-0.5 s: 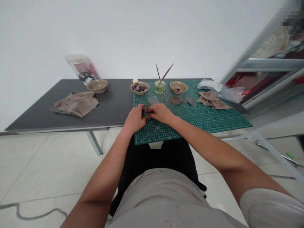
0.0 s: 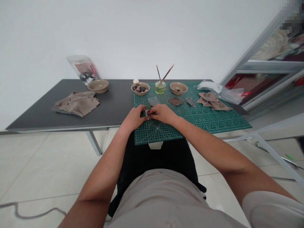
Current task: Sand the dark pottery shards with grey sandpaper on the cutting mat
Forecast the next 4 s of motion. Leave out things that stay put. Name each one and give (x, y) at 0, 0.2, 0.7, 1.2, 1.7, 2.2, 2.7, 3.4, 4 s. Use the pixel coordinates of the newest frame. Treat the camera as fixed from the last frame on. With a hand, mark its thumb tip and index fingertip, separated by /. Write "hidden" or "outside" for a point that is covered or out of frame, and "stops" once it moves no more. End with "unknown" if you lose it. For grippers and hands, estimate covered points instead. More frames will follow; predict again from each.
small dark pottery shard: (149, 113) (148, 111) (147, 112) (146, 112) (145, 113) (147, 113) (154, 113) (157, 115) (158, 112)
left hand: (148, 119)/(148, 108) (148, 119)/(147, 107) (147, 119)/(149, 109) (148, 119)/(148, 113) (147, 119)/(147, 114) (148, 119)/(148, 112) (148, 119)/(151, 113) stops
right hand: (150, 115)/(147, 116) (150, 114)/(147, 115) (149, 115)/(146, 116) (148, 116)/(146, 116) (147, 117)/(144, 118) (149, 117)/(146, 118) (155, 116)/(152, 116) (159, 117)/(155, 117) (160, 115)/(157, 115)

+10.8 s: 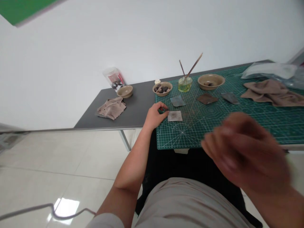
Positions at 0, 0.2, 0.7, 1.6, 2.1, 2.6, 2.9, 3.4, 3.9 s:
grey sandpaper square with pale worn face: (175, 116) (174, 115) (173, 111) (181, 101) (183, 101) (178, 104) (179, 104) (180, 103) (179, 101)
small dark pottery shard: (163, 110) (162, 109) (162, 108) (171, 106) (171, 104) stops
left hand: (167, 112)/(166, 110) (166, 110)/(166, 109) (166, 108)/(164, 107) (172, 110)/(170, 109) (173, 107)/(170, 106) stops
right hand: (197, 125)/(194, 123) (174, 123)/(170, 117) (176, 113)/(174, 113) (181, 105)/(184, 103) (180, 102)/(182, 100) (178, 98)/(181, 101) (178, 99)/(182, 96) (179, 97)/(180, 95) (180, 93)/(182, 101)

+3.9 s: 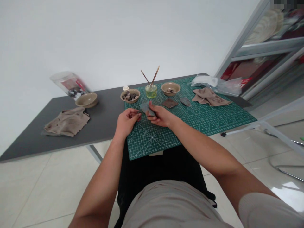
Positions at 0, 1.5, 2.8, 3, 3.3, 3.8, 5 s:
grey sandpaper square with pale worn face: (147, 109) (141, 109) (146, 109) (146, 110) (146, 111) (143, 115) (144, 114)
right hand: (146, 102)/(149, 109) (143, 111)/(140, 108) (143, 109)/(145, 106) (143, 111)/(147, 104) (140, 113)/(141, 110) (137, 114)/(141, 114) (140, 115)/(144, 111)

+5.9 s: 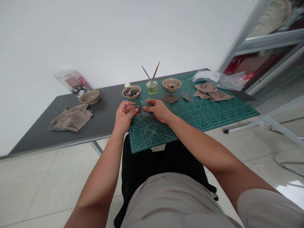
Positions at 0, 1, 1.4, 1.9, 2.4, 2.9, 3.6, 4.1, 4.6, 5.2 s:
left hand: (139, 110)/(135, 107) (141, 113)/(141, 112) (141, 113)/(141, 113) (141, 113)/(140, 110) (140, 112)/(141, 112) (140, 113)/(142, 113) (140, 110)/(139, 109) (140, 111)/(138, 107) (140, 111)/(138, 110) (138, 112)/(138, 112)
right hand: (142, 108)/(144, 105) (141, 109)/(145, 107) (140, 109)/(144, 107) (141, 108)/(144, 106) (142, 108)/(145, 106) (142, 108)/(146, 106) (144, 104)/(149, 100) (142, 106)/(146, 103) (140, 108)/(142, 108) (140, 107)/(142, 109)

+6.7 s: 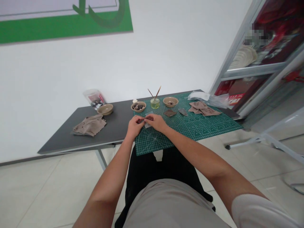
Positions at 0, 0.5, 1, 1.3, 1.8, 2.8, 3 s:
small dark pottery shard: (143, 120) (148, 123) (148, 122) (149, 123) (147, 123) (154, 124) (154, 122)
right hand: (145, 120)/(145, 119) (149, 124)/(148, 124) (149, 125)/(149, 125) (149, 126)/(148, 126) (148, 125)/(150, 126) (153, 125)/(154, 127) (154, 125)/(155, 126)

